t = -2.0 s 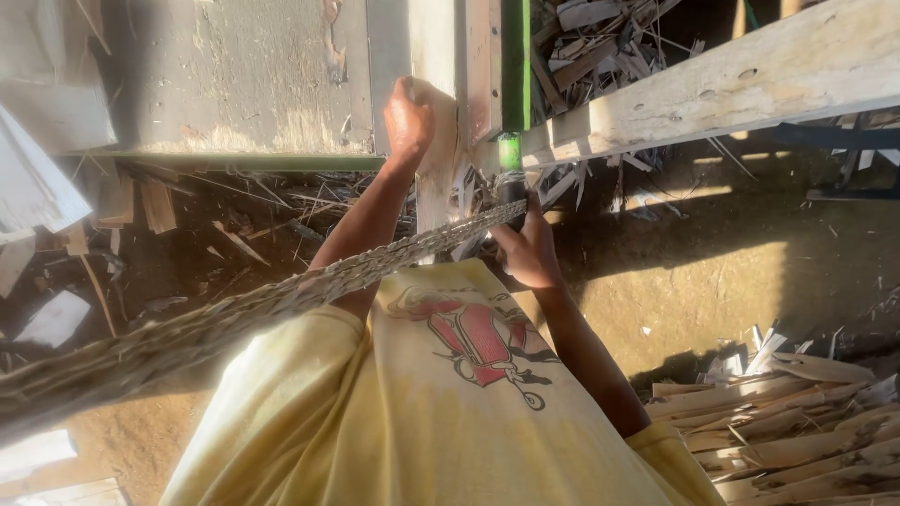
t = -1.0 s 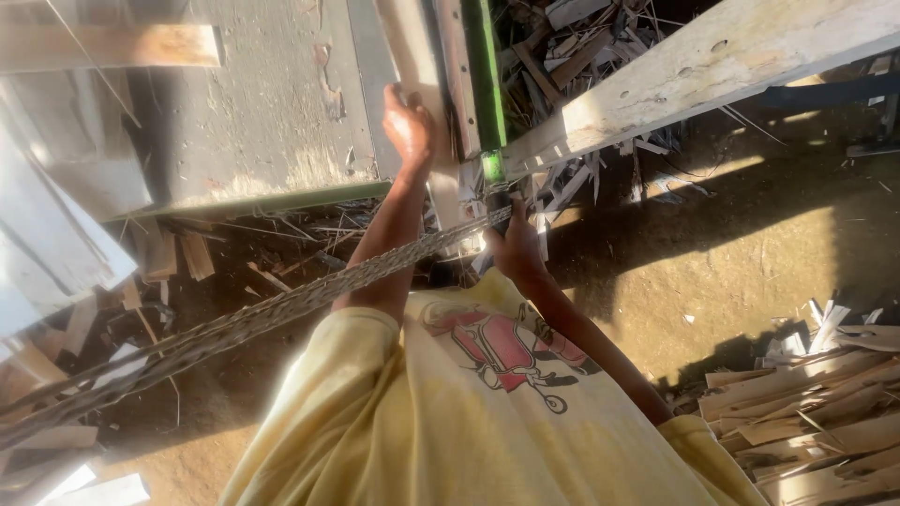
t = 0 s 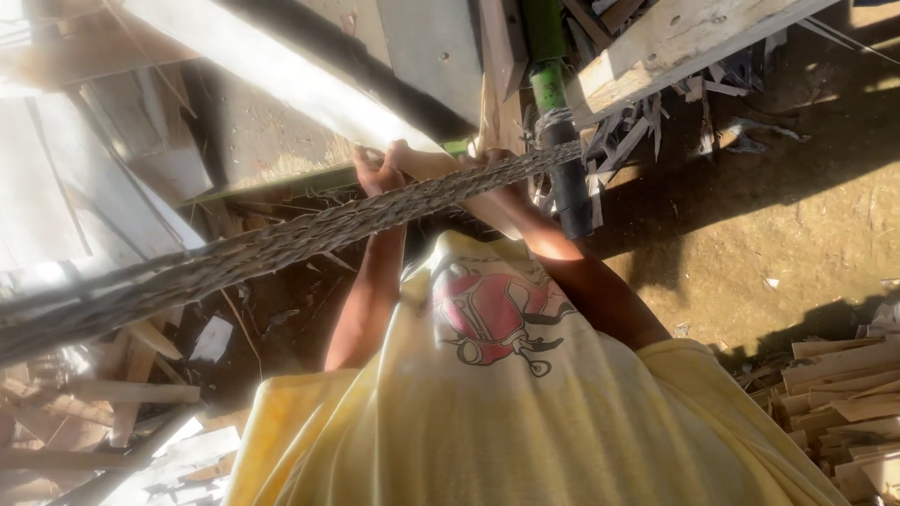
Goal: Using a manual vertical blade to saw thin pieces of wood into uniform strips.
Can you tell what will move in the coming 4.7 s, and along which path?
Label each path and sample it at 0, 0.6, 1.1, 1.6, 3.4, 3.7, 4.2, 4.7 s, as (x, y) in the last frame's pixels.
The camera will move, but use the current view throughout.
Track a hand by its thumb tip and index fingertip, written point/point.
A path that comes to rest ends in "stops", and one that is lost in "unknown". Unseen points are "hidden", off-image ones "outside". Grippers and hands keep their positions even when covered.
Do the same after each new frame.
long pale wood slat: (288, 73) (192, 52) (221, 74) (221, 74) (221, 86) (194, 70) (255, 74) (194, 76)
narrow wood offcut strip: (489, 105) (540, 35) (540, 64) (541, 56) outside stops
left hand: (393, 142)/(364, 142) (395, 180)/(377, 167) (533, 215)/(539, 207) (521, 237)/(502, 207) (346, 160)/(347, 168) (328, 155)/(326, 139) (305, 109)/(299, 92) (187, 83)/(172, 64)
right hand: (497, 168)/(503, 179) (557, 150)/(553, 164) (542, 181)/(546, 189) (544, 157)/(547, 171) outside (548, 9)/outside (482, 201)/(487, 210) (510, 172)/(506, 162)

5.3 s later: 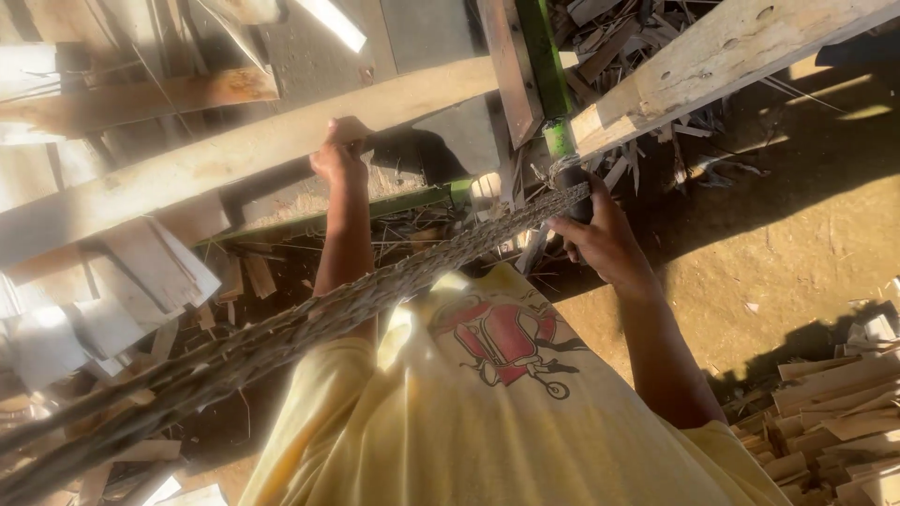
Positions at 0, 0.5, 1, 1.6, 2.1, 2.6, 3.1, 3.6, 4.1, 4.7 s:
long pale wood slat: (267, 143) (279, 127) (255, 135) (265, 206) (253, 215) (360, 101) (387, 108) (389, 86) (402, 103) (433, 82)
green cutter blade lever with black handle: (547, 82) (575, 35) (517, 111) (523, 79) stops
left hand: (329, 118)/(334, 132) (343, 107)/(346, 106) (332, 112)/(335, 112) (368, 216)/(370, 211) (361, 233)/(357, 223) (433, 197)/(424, 194) (439, 213)/(435, 196) (458, 210)/(448, 184) (448, 215)/(434, 188) (455, 208)/(449, 207)
right hand: (551, 221)/(564, 179) (592, 198)/(603, 143) (530, 235)/(541, 207) (572, 209)/(551, 201) (507, 265)/(499, 260) (478, 242)/(479, 228) (467, 233)/(464, 220) (448, 253)/(454, 231) (467, 246)/(461, 232) (470, 231)/(465, 213)

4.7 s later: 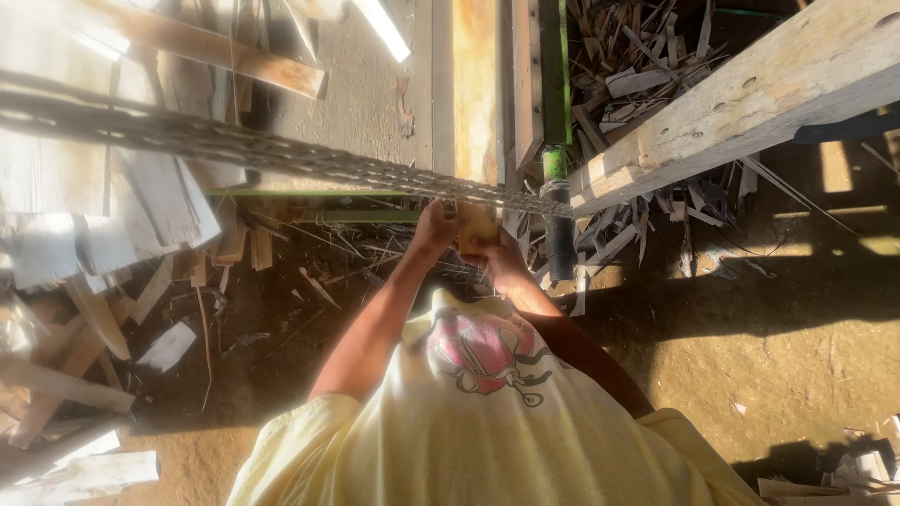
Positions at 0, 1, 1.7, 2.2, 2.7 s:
long pale wood slat: (477, 91) (492, 57) (500, 88) (503, 99) (503, 108)
green cutter blade lever with black handle: (555, 101) (560, 79) (547, 106) (542, 120) (531, 137)
left hand: (467, 213)/(461, 212) (481, 167)/(471, 128) (483, 166)/(475, 128) (485, 162)/(477, 125) (486, 153)/(479, 146)
right hand: (475, 235)/(475, 220) (538, 224)/(555, 199) (531, 237)/(544, 214) (526, 238)/(543, 218) (524, 256)/(537, 237)

